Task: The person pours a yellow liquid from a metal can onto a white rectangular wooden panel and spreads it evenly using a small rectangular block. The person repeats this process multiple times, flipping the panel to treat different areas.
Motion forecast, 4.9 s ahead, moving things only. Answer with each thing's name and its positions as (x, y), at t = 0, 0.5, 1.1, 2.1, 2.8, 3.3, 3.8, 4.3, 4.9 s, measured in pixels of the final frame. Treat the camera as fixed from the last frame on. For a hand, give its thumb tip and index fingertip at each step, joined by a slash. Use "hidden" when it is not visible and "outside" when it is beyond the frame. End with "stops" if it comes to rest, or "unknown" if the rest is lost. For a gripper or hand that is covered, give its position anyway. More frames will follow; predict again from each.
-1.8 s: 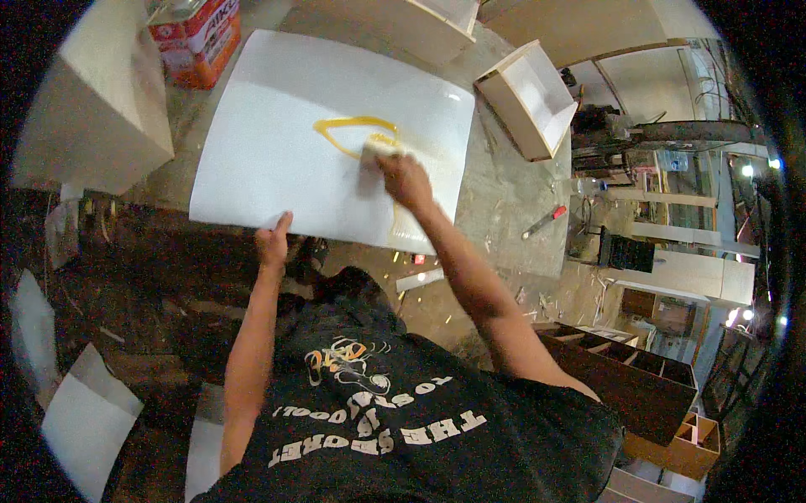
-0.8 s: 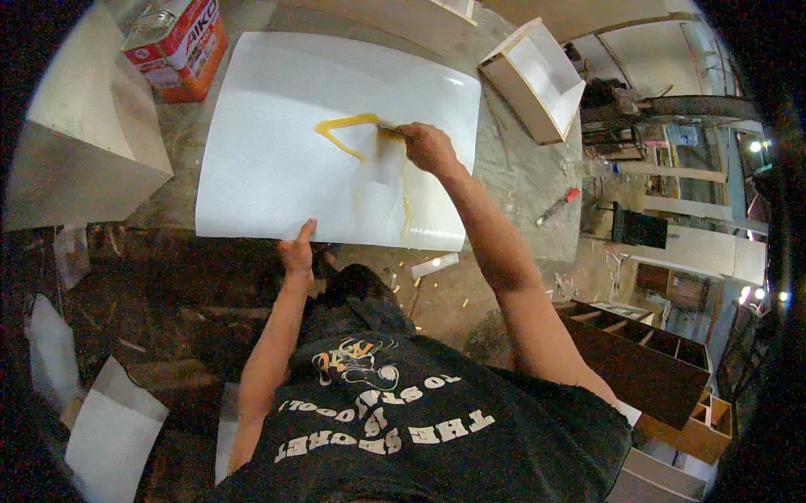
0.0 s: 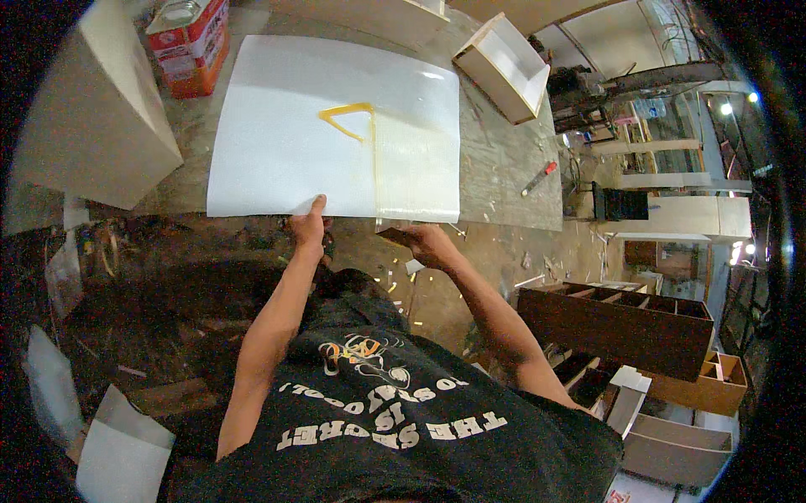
small brown rectangular spreader: (393, 234) (363, 93) (354, 97) (366, 222) (336, 100) (337, 144) (332, 247) (314, 77) (298, 86)
left hand: (322, 196)/(322, 204) (295, 198)/(296, 204) (294, 211)/(296, 213) (294, 188)/(298, 194) (272, 198)/(268, 200) (271, 194)/(271, 196) (282, 194)/(274, 199) (248, 200)/(249, 205) (243, 206)/(246, 213)
right hand: (405, 237)/(399, 232) (376, 101)/(369, 95) (371, 101)/(360, 98) (373, 227)/(369, 217) (346, 110)/(339, 109) (359, 150)/(342, 147) (344, 251)/(337, 241) (324, 81)/(322, 82) (313, 91)/(304, 89)

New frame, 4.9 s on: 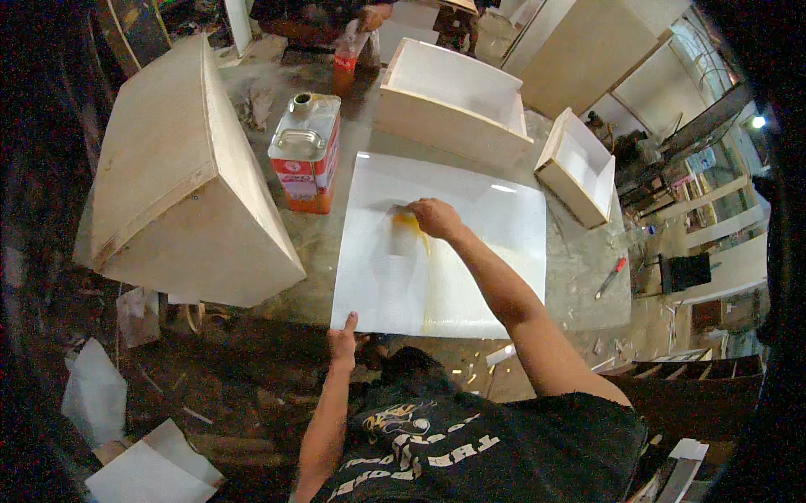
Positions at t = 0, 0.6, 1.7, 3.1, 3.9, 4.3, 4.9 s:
white laminate sheet: (438, 246) (443, 248) (436, 246) (430, 248) (426, 255) (425, 264) (424, 251)
small brown rectangular spreader: (404, 207) (410, 331) (380, 205) (375, 192) (377, 205) (371, 237) (360, 287)
left hand: (354, 314)/(355, 318) (357, 305)/(357, 302) (354, 315)/(353, 321) (345, 314)/(344, 314) (349, 316)/(345, 313) (345, 319)/(347, 318) (329, 309)/(339, 314)
right hand: (418, 214)/(409, 211) (428, 342)/(416, 334) (397, 214)/(391, 211) (384, 197)/(381, 196) (390, 214)/(387, 211) (385, 240)/(374, 237) (375, 289)/(367, 288)

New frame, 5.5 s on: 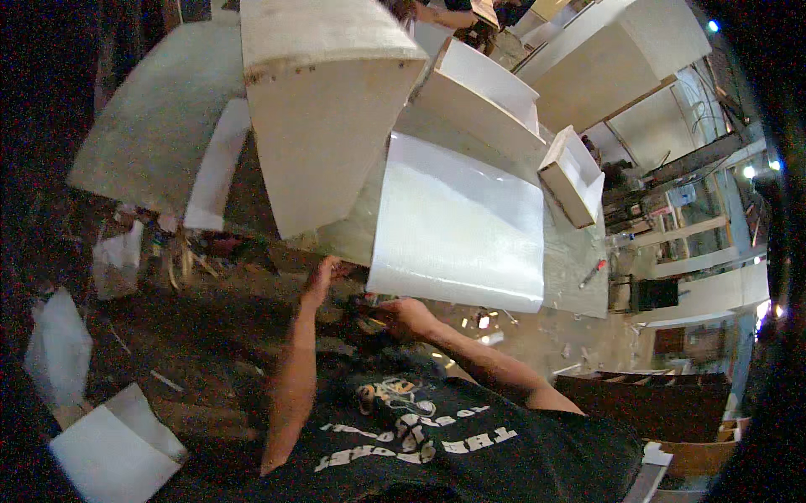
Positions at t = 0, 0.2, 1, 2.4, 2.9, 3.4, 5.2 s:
white laminate sheet: (460, 224) (466, 220) (448, 232) (473, 250) (498, 266) (505, 264) (500, 273)
small brown rectangular spreader: (371, 306) (424, 260) (530, 209) (436, 349) (450, 385) (433, 369) (448, 333)
left hand: (330, 256)/(341, 263) (350, 276)/(358, 276) (332, 281)/(331, 283) (388, 310)/(390, 314) (435, 343)/(433, 350) (438, 338)/(436, 340) (432, 276)/(432, 250)
right hand: (385, 315)/(375, 307) (431, 259)/(424, 258) (536, 219)/(532, 213) (450, 350)/(439, 339) (456, 386)/(456, 370) (444, 375)/(441, 363) (456, 340)/(448, 337)

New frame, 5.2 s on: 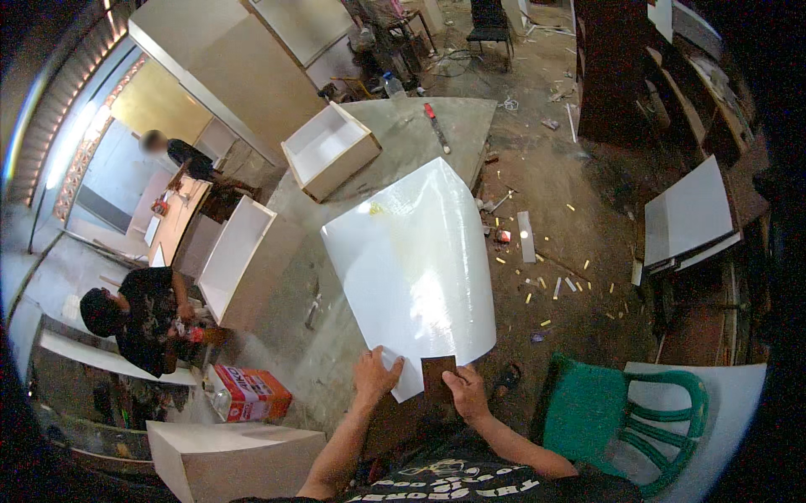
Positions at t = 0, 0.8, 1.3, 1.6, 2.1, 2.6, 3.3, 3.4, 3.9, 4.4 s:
white laminate sheet: (413, 270) (424, 268) (414, 262) (406, 278) (373, 293) (378, 303) (369, 313) (369, 314) (365, 312) (384, 306)
small brown rectangular spreader: (438, 379) (479, 384) (524, 334) (520, 270) (488, 248) (490, 269) (465, 205) (447, 201) (446, 238) (504, 274)
left hand: (397, 357)/(375, 347) (355, 221)/(343, 220) (325, 267)/(321, 276) (304, 329)/(305, 344) (306, 378)/(311, 390) (338, 417)/(345, 429) (365, 419)/(366, 427) (365, 417)/(366, 426) (389, 409)/(398, 414) (375, 433)/(381, 432)
right hand: (446, 374)/(446, 374) (485, 378)/(486, 380) (530, 321)/(529, 314) (521, 258)/(514, 249) (489, 238)/(490, 244) (485, 256)/(488, 264) (452, 200)/(457, 205) (437, 199)/(440, 204) (439, 231)/(443, 241) (503, 257)/(492, 260)

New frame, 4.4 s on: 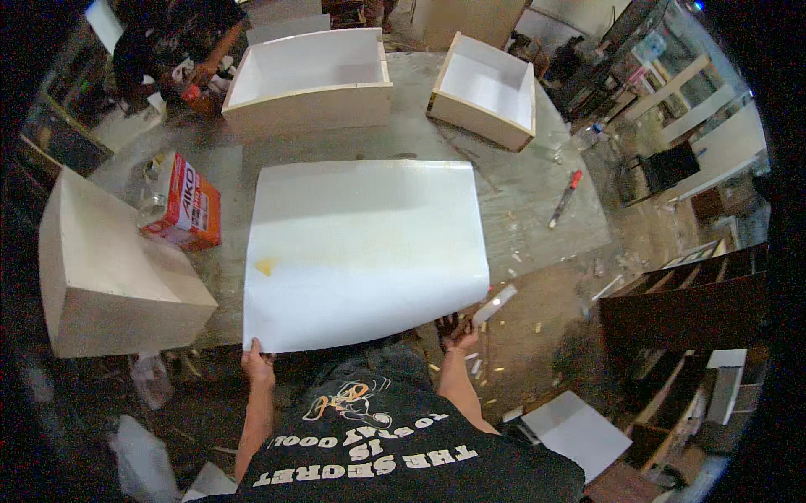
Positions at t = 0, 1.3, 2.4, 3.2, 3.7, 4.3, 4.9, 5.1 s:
white laminate sheet: (365, 249) (344, 246) (324, 244) (318, 245) (309, 256) stops
small brown rectangular spreader: (461, 329) (480, 284) (266, 245) (268, 279) (249, 223) (252, 217) (254, 207) (255, 220)
left hand: (253, 337)/(257, 339) (262, 355)/(261, 357) (282, 332)/(283, 327) (284, 316)/(285, 323) (277, 326)/(281, 327) (283, 324)/(287, 327) (287, 313)/(293, 323) (291, 309)/(301, 316)
right hand: (475, 320)/(466, 311) (492, 275)/(482, 273) (284, 245)/(279, 244) (276, 273)/(277, 271) (260, 217)/(256, 217) (264, 217)/(260, 215) (261, 209)/(264, 208) (262, 223)/(267, 220)

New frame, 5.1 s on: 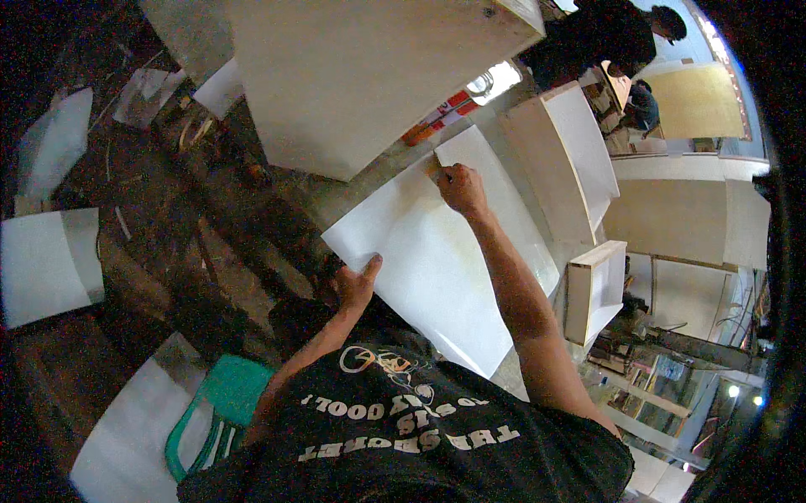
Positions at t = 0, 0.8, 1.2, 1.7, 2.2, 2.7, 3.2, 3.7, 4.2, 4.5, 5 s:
white laminate sheet: (443, 249) (459, 239) (460, 230) (471, 241) (468, 242) (462, 240) (453, 231) (472, 254) (470, 242) stops
small brown rectangular spreader: (437, 166) (376, 215) (371, 212) (365, 209) (343, 219) (339, 231) (415, 282) (494, 426) (481, 445) (488, 427) (502, 391)
red and orange metal can: (461, 103) (461, 103) (461, 103) (461, 103) (461, 103) (461, 103) (461, 103) (461, 103) (454, 76) (455, 68) (578, 148)
left hand: (380, 256)/(369, 261) (397, 269)/(393, 275) (397, 272)/(384, 280) (385, 270)/(375, 278) (388, 265)/(377, 275) (382, 258)/(360, 258) (357, 233)/(348, 233) (379, 212)/(358, 186) (433, 90)/(385, 39) (435, 89)/(394, 42) (490, 113)/(514, 42)
right hand: (441, 177)/(442, 178) (388, 232)/(381, 223) (327, 272)/(326, 261) (365, 233)/(363, 219) (331, 252)/(342, 222) (377, 276)/(357, 259) (410, 305)/(414, 288) (494, 432)/(492, 427) (479, 445)/(478, 440) (497, 436)/(499, 425) (493, 397)/(500, 395)

